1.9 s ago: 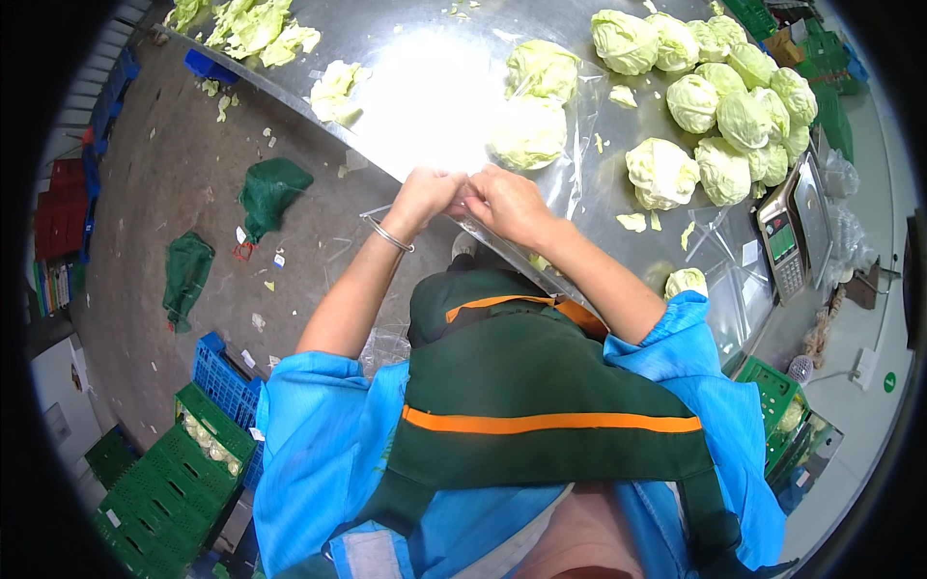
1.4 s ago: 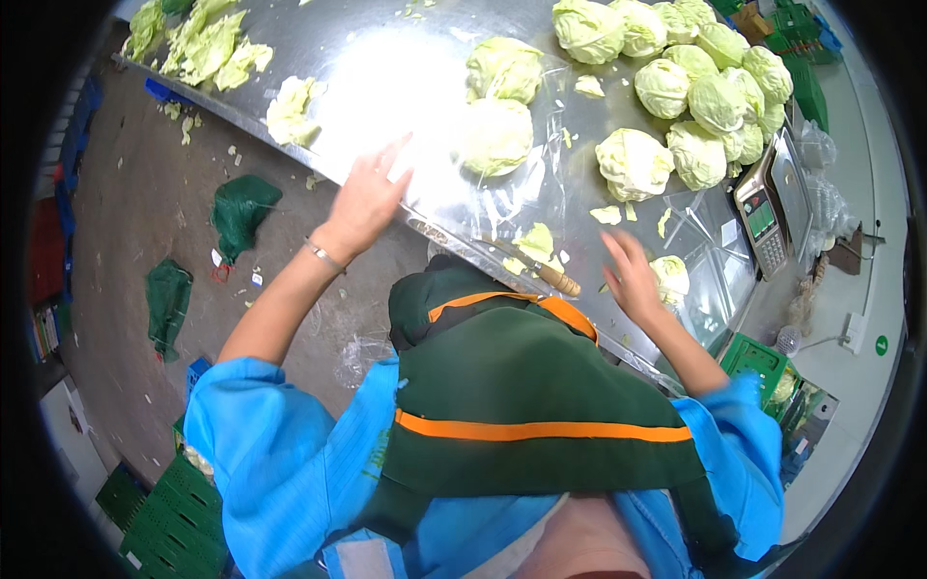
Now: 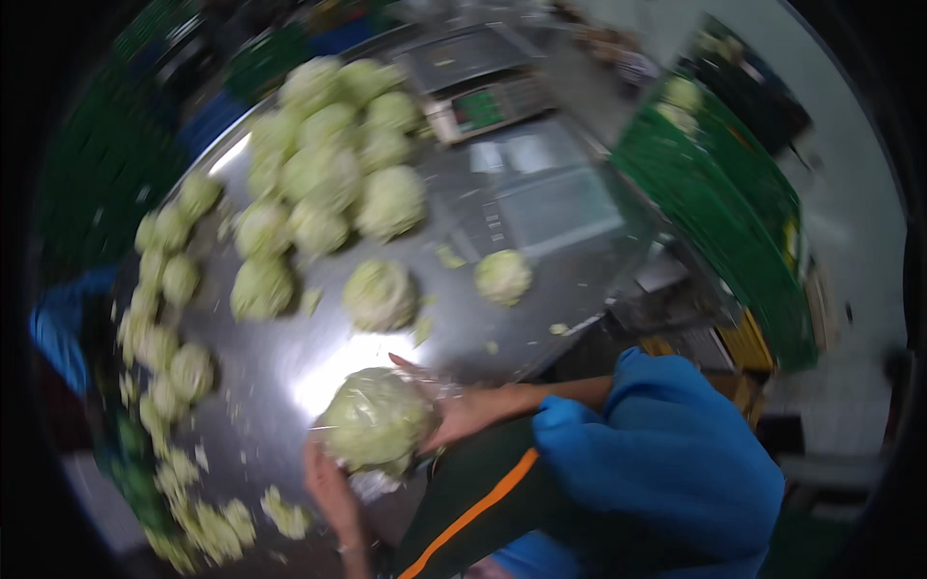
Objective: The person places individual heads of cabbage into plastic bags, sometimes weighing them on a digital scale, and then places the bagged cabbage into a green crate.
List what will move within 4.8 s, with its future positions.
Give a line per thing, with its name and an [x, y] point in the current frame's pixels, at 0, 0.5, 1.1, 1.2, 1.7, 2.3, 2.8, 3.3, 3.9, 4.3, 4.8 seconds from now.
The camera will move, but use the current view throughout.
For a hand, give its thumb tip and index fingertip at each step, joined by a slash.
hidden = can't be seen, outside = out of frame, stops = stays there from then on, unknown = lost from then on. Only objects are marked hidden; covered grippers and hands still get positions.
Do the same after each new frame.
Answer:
clear bag of two cabbages: [377, 423] [749, 126] [714, 151] [715, 151] [726, 137] [726, 137] [726, 137] [726, 137] [726, 137] [718, 144] [716, 138]
clear bag of two cabbages: hidden hidden [676, 156] [676, 156] [676, 156] [676, 156] [684, 160] [664, 169] [646, 163] [643, 172] [640, 149]
left hand: [335, 445]/[330, 420] [628, 255]/[663, 217] [545, 230]/[548, 213] [536, 235]/[536, 215] [673, 124]/[678, 105] [659, 132]/[656, 130] [680, 126]/[684, 120] [686, 126]/[688, 126] [674, 136]/[668, 120] [674, 156]/[678, 127] [554, 193]/[550, 185]
right hand: [435, 433]/[407, 372] [734, 152]/[739, 139] [719, 149]/[735, 137] [724, 146]/[743, 133] [686, 116]/[683, 110] [664, 115]/[661, 116] [695, 106]/[687, 107] [690, 182]/[689, 163] [698, 155]/[702, 150] [713, 152]/[732, 134] [710, 233]/[703, 216]

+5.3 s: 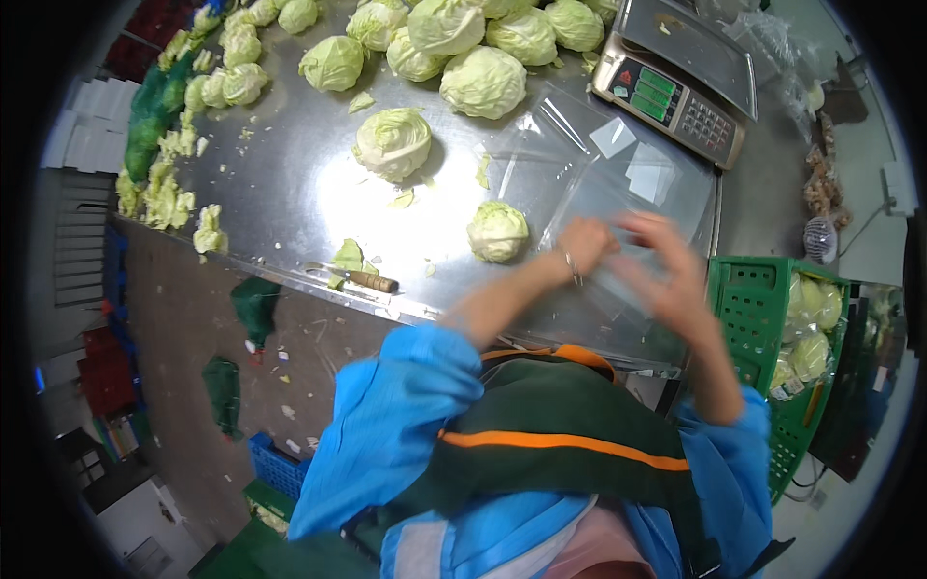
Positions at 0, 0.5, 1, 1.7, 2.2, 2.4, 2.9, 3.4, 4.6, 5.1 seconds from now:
small cabbage: [497, 232] [624, 148] [548, 224] [259, 148] [218, 124] [218, 124] [218, 124] [301, 220] [243, 197] [221, 179]
medium cabbage: [298, 14] [298, 14] [298, 14] [298, 14] [303, 10] [317, 1] [254, 102] [333, 176] [254, 199] [331, 186]
clear plastic bag with label: [608, 239] [575, 205] [341, 181] [245, 163] [234, 128] [243, 139] [219, 128] [301, 230] [226, 204] [214, 198]
left hand: [620, 246]/[618, 239] [567, 207]/[571, 197] [337, 223]/[331, 210] [236, 157]/[236, 143] [224, 161]/[224, 147] [232, 172]/[230, 152] [217, 143]/[222, 96] [277, 202]/[280, 196] [194, 226]/[191, 204] [200, 209]/[202, 162]
right hand: [630, 262]/[632, 217] [663, 160]/[624, 132] [634, 198]/[514, 146] [269, 126]/[262, 145] [297, 30]/outside [306, 0]/outside [260, 86]/[271, 58] [345, 200]/[354, 155] [225, 168]/[235, 164] [321, 204]/[317, 149]

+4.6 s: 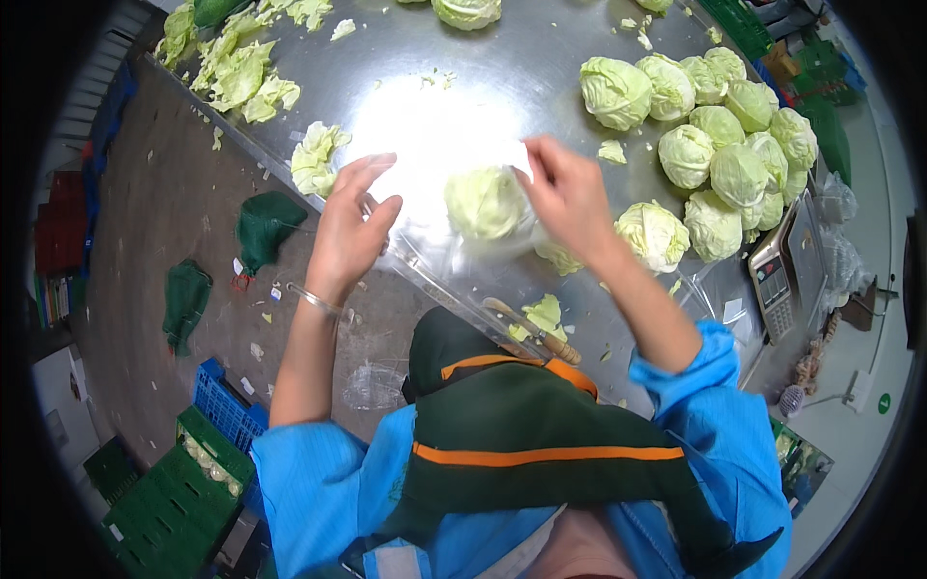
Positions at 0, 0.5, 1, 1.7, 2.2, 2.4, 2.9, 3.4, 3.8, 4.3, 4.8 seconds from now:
small cabbage: [485, 203] [501, 175] [530, 202] [479, 222] [620, 294] [658, 316] [718, 354] [698, 344] stops
medium cabbage: [559, 253] [563, 237] [616, 294] [522, 200] [700, 267] [763, 307] [713, 341] [677, 326] stops
clear plastic bag with label: [478, 210] [538, 230] [549, 255] [528, 206] [724, 279] [779, 320] [725, 375] [684, 366] [693, 373] [694, 373] [677, 362]
thin clear adhesive backing strip: hidden hidden hidden hidden hidden hidden hidden hidden hidden [655, 362] [682, 557]
left hand: [401, 208]/[395, 160] [484, 221]/[513, 140] [517, 261]/[560, 174] [517, 180]/[521, 114] [785, 303]/[799, 221] [798, 300]/[817, 270] [711, 329]/[725, 331] [635, 340]/[614, 338] [645, 341]/[629, 348] [648, 333]/[633, 340] [641, 316]/[625, 323]
right hand: [515, 164]/[517, 161] [553, 256]/[578, 194] [702, 291]/[649, 245] [562, 177]/[595, 136] [821, 289]/[801, 279] [857, 358]/[845, 352] [752, 400]/[750, 397] [695, 413]/[711, 405] [643, 367]/[644, 361] [667, 401]/[672, 400] [666, 502]/[679, 480]

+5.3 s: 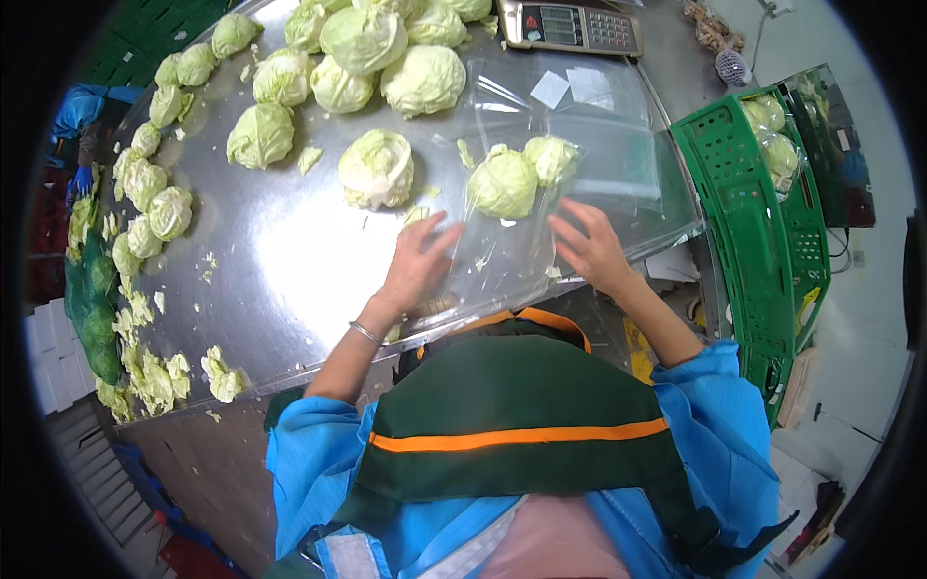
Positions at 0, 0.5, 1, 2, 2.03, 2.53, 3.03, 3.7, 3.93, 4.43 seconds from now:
small cabbage: [550, 161] [572, 198] [561, 216] [532, 262] [541, 259] [510, 207] [552, 219] [527, 235] [523, 236] [527, 207]
medium cabbage: [503, 184] [510, 188] [430, 188] [455, 231] [465, 232] [456, 262] [485, 231] [474, 250] [472, 259] [460, 248]
clear plastic bag with label: [514, 210] [553, 167] [451, 213] [481, 287] [487, 275] [495, 195] [521, 200] [496, 247] [493, 254] [489, 234]
left hand: [441, 260]/[455, 229] [433, 91]/[461, 89] [364, 147]/[392, 147] [284, 195]/[316, 148] [297, 192]/[332, 145] [244, 218]/[302, 178] [339, 180]/[364, 189] [430, 231]/[427, 248] [423, 231]/[416, 216] [444, 198]/[471, 221]
right hand: [568, 243]/[561, 216] [686, 145]/[670, 139] [643, 166]/[626, 165] [553, 207]/[492, 212] [554, 220]/[499, 216] [589, 148]/[566, 102] [638, 168]/[622, 165] [554, 220]/[555, 243] [561, 222]/[554, 214] [570, 179]/[531, 186]

